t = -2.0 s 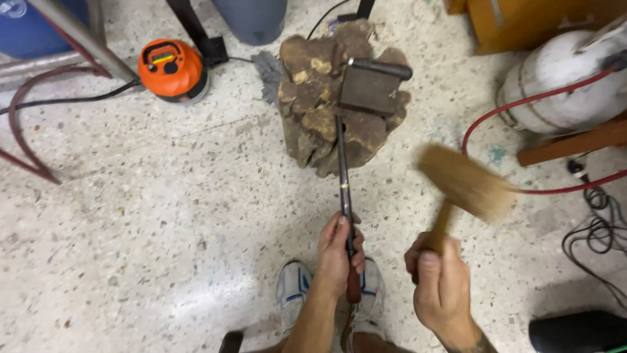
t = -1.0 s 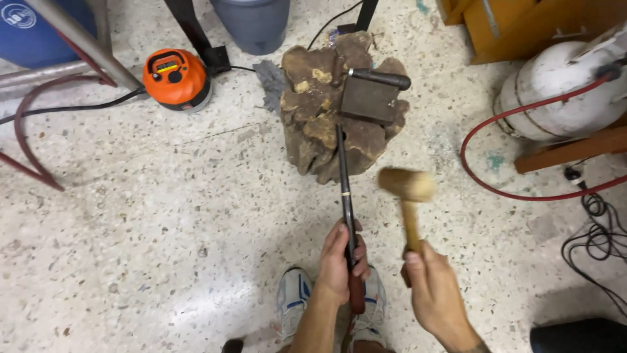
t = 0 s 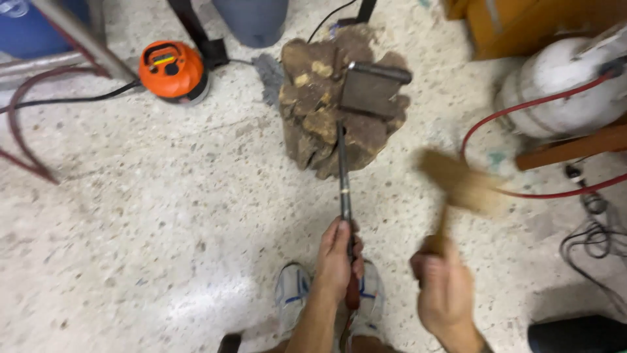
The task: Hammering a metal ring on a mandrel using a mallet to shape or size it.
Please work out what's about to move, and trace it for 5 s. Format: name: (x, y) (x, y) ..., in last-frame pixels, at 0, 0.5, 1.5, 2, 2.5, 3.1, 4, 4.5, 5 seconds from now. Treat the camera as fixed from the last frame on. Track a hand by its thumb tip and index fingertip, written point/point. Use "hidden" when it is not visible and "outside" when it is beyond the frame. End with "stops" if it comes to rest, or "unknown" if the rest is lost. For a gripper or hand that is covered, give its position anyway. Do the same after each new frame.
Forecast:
wooden mallet: (450, 201) (432, 197) (402, 213) (456, 218) (446, 218) (399, 204) (374, 212) (376, 209) (389, 202)
right hand: (433, 258)/(417, 258) (424, 254)/(411, 254) (408, 258)/(393, 260) (414, 270)/(402, 275) (409, 275)/(399, 276) (402, 254)/(395, 269) (388, 260)/(379, 269) (389, 263)/(390, 247) (407, 261)/(401, 275)

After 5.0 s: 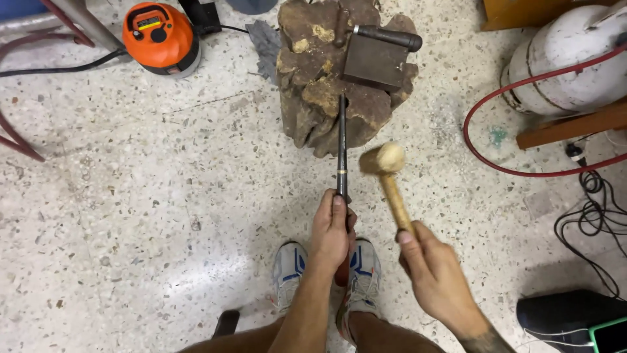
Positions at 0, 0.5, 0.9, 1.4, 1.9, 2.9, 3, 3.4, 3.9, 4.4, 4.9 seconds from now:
wooden mallet: (388, 178) (368, 191) (442, 161) (422, 166) (388, 189) (433, 174) (384, 181) (410, 184) (416, 172) (394, 180) (386, 178)
right hand: (405, 238)/(398, 253) (386, 239)/(382, 248) (435, 225)/(422, 229) (423, 225)/(407, 231) (404, 239)/(401, 262) (414, 256)/(406, 270) (399, 230)/(390, 242) (402, 259)/(398, 270) (419, 236)/(403, 241) (408, 231)/(395, 240) (402, 233)/(391, 241)

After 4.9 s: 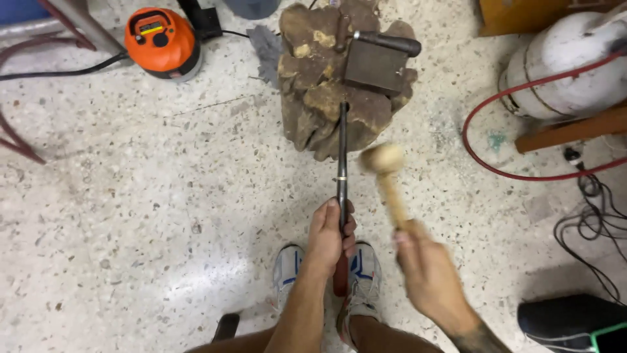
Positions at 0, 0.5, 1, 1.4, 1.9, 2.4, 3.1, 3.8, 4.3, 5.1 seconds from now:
wooden mallet: (387, 180) (409, 176) (387, 195) (419, 179) (423, 171) (425, 166) (362, 243) (363, 223) (374, 206) (366, 253)
steel ring mandrel with red handle: (342, 197) (341, 197) (343, 196) (343, 197) (343, 198) (343, 201) (343, 200) (343, 183) (340, 200) (343, 197)
small gold ring: (342, 178) (341, 177) (342, 179) (343, 179) (342, 180) (343, 180) (343, 182) (343, 181) (341, 179) (347, 133)
left hand: (335, 198)/(352, 213) (333, 197)/(350, 212) (341, 198)/(354, 210) (340, 198)/(353, 210) (337, 196)/(352, 213) (337, 198)/(354, 211) (331, 208)/(344, 197) (341, 202)/(358, 203) (333, 205)/(348, 205) (335, 203)/(342, 210)
right hand: (403, 235)/(391, 244) (415, 232)/(402, 237) (396, 245)/(394, 260) (420, 237)/(410, 237) (422, 228)/(407, 228) (419, 225)/(410, 228) (403, 260)/(414, 255) (408, 233)/(413, 236) (417, 216)/(420, 223) (410, 251)/(419, 251)

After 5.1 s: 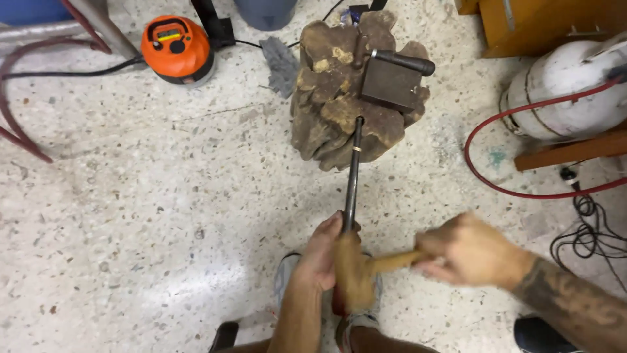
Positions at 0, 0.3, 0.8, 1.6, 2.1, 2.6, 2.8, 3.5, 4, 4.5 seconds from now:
wooden mallet: (372, 267) (440, 174) (477, 237) hidden hidden (528, 289) (506, 273) (438, 239) (404, 212) (386, 156)
steel ring mandrel with red handle: (350, 211) (352, 215) (422, 209) hidden hidden (429, 251) (421, 247) (380, 215) (365, 204) (344, 194)
small gold ring: (357, 149) (354, 159) (418, 156) (385, 169) (361, 178) (428, 245) (415, 227) (378, 190) (361, 176) (347, 177)
left hand: (342, 216)/(349, 224) (344, 215)/(360, 226) (425, 218)/(441, 214) (330, 160)/(336, 154) (366, 189)/(356, 171) (427, 260)/(427, 236) (415, 242)/(425, 224) (372, 190)/(382, 197) (359, 208)/(355, 193) (346, 200)/(355, 199)
right hand: (416, 266)/(424, 266) (415, 225)/(432, 236) (417, 277)/(449, 294) unknown

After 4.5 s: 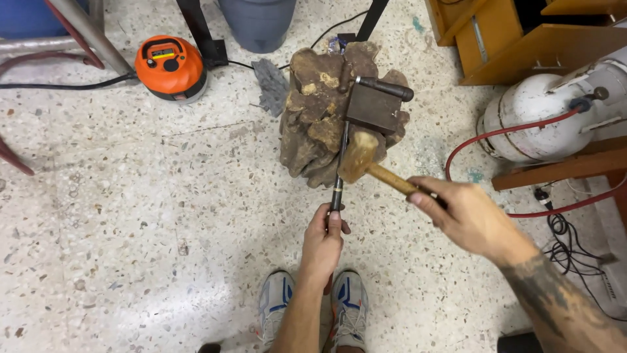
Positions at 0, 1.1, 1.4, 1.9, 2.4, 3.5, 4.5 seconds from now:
wooden mallet: (375, 170) (371, 147) (361, 177) (362, 181) (370, 168) (371, 174) (367, 183)
right hand: (414, 200)/(409, 184) (413, 179)/(398, 149) (407, 195)/(383, 174) (407, 196)/(386, 177) (413, 188)/(393, 168) (417, 190)/(394, 172) (410, 207)/(390, 181)

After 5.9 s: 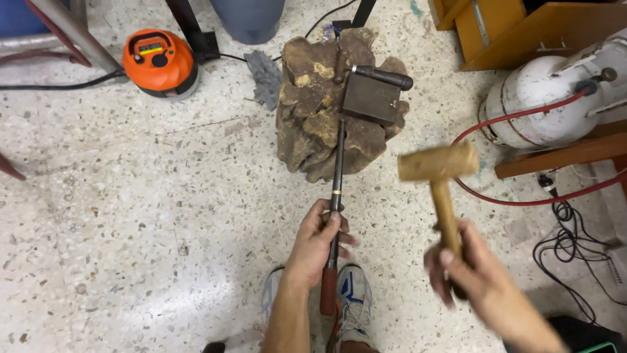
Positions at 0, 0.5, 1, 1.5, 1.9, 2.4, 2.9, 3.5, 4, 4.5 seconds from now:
wooden mallet: (440, 186) (380, 217) (375, 212) (426, 199) (459, 207) (398, 197) (364, 211) (398, 194) (367, 214) (368, 214)
left hand: (338, 218)/(341, 212) (332, 207)/(347, 224) (330, 205)/(343, 227) (330, 205)/(342, 221) (333, 206)/(345, 220) (332, 206)/(344, 219) (331, 205)/(344, 222) (321, 203)/(341, 219) (325, 205)/(347, 223) (325, 207)/(346, 225)
right hand: (440, 251)/(430, 233) (403, 270)/(393, 267) (390, 257)/(379, 255) (426, 253)/(411, 254) (436, 265)/(420, 251) (404, 248)/(393, 245) (380, 258)/(373, 255) (406, 254)/(394, 252) (376, 261)/(372, 267) (375, 262)/(373, 267)

